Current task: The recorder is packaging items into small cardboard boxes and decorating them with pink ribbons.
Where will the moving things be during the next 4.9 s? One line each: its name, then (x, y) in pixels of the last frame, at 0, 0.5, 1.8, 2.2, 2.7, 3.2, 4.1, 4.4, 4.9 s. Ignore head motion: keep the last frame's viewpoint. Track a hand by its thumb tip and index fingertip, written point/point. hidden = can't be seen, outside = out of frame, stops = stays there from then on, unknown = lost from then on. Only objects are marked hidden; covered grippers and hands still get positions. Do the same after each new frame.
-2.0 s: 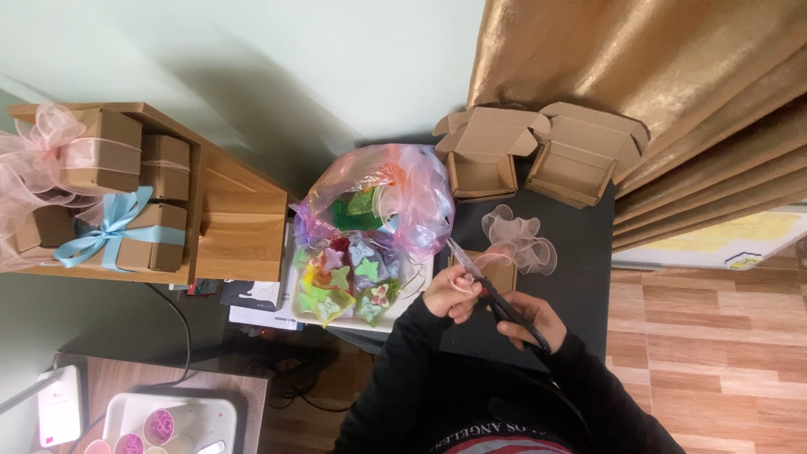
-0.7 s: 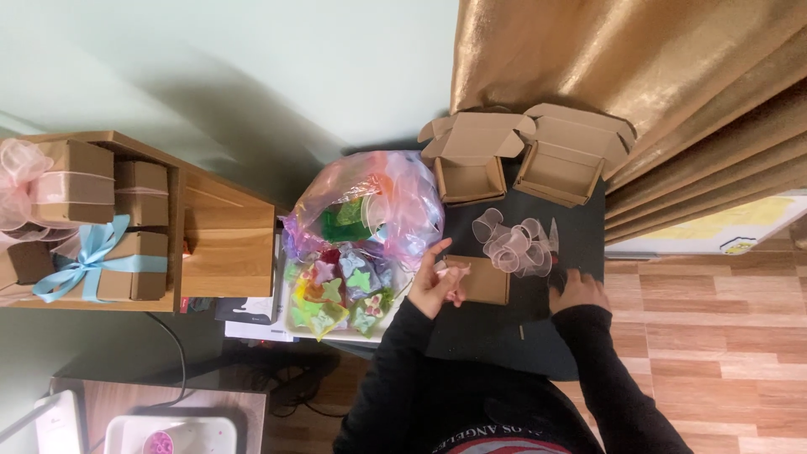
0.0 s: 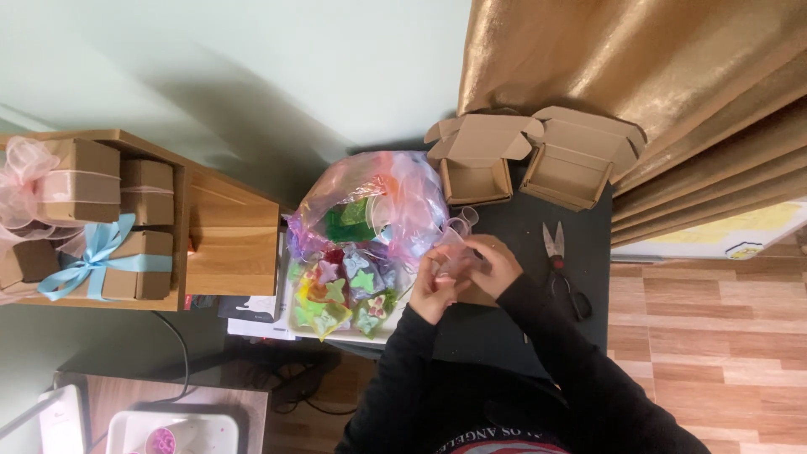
sheer pink ribbon length: (455, 247) (456, 255) (472, 252) (472, 255) (476, 255) (456, 259) (461, 283) (469, 286) (498, 261)
small pink ribbon roll: (444, 280) (433, 276) (454, 291) (456, 295) (459, 293) (526, 231) stops
left hand: (454, 292)/(447, 248) (445, 296)/(427, 246) (438, 263)/(450, 250) (442, 266)/(457, 249) (441, 263)/(463, 250) (454, 278)/(448, 258) (458, 296)/(463, 294) (445, 297)/(445, 296) (341, 262)/(341, 261)
right hand: (474, 265)/(466, 241) (529, 238)/(532, 231) (472, 291)/(476, 289) (465, 295)/(468, 289) (466, 294)/(466, 289) (538, 227)/(535, 229) (485, 305)/(466, 280) (496, 295)/(495, 296) (594, 271)/(590, 268)

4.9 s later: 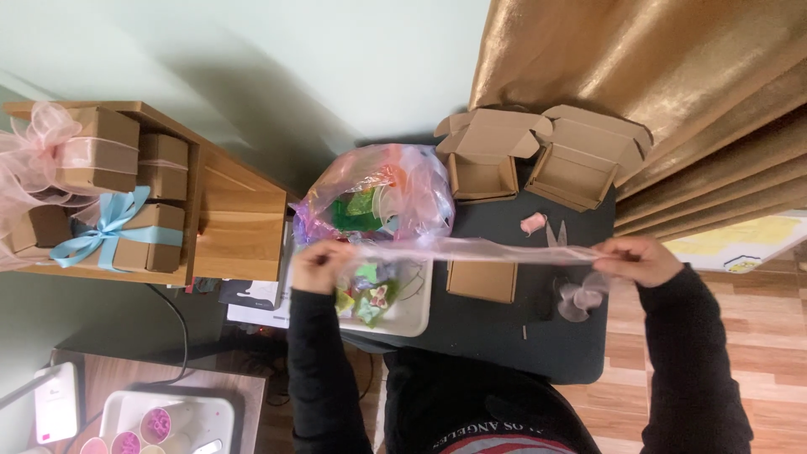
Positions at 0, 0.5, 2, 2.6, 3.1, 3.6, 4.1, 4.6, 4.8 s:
sheer pink ribbon length: (504, 255) (504, 257) (549, 275) (541, 282) (531, 283) (533, 307) (523, 275) (533, 257) (520, 270)
small closed cardboard box: (482, 279) (482, 279) (506, 279) (492, 286) stops
left hand: (348, 251)/(348, 249) (394, 273)/(394, 268) (477, 283)/(475, 274) (451, 287)/(449, 287) (440, 286)/(438, 279) (449, 294)/(474, 283) (449, 250)/(454, 259) (511, 275)/(514, 248) (491, 273)/(490, 237)
right hand: (599, 270)/(594, 267) (577, 229)/(575, 213) (569, 259)/(559, 254) (585, 305)/(582, 303) (577, 309)/(584, 315) (580, 292)/(557, 270) (559, 237)/(548, 245) (477, 305)/(472, 301) (492, 270)/(485, 294)

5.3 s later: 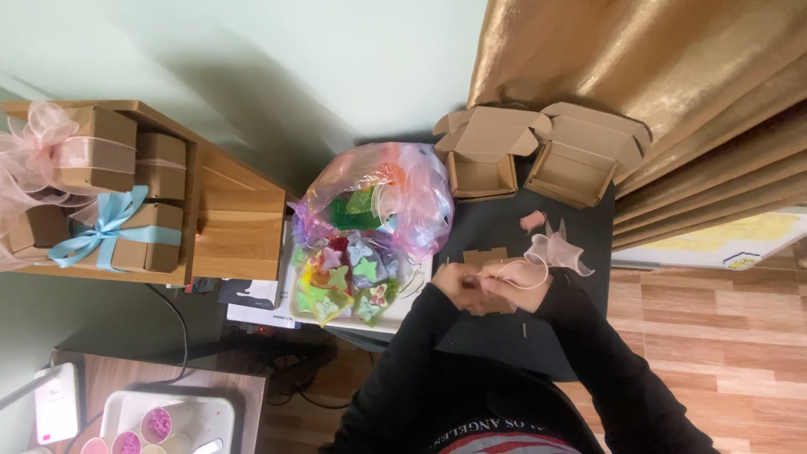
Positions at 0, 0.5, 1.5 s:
sheer pink ribbon length: (533, 264) (533, 261) (490, 275)
left hand: (489, 293)/(491, 281) (488, 282)/(484, 267) (376, 264)/(376, 256)
right hand: (484, 283)/(490, 293) (485, 276)/(478, 270) (555, 251)/(556, 280)

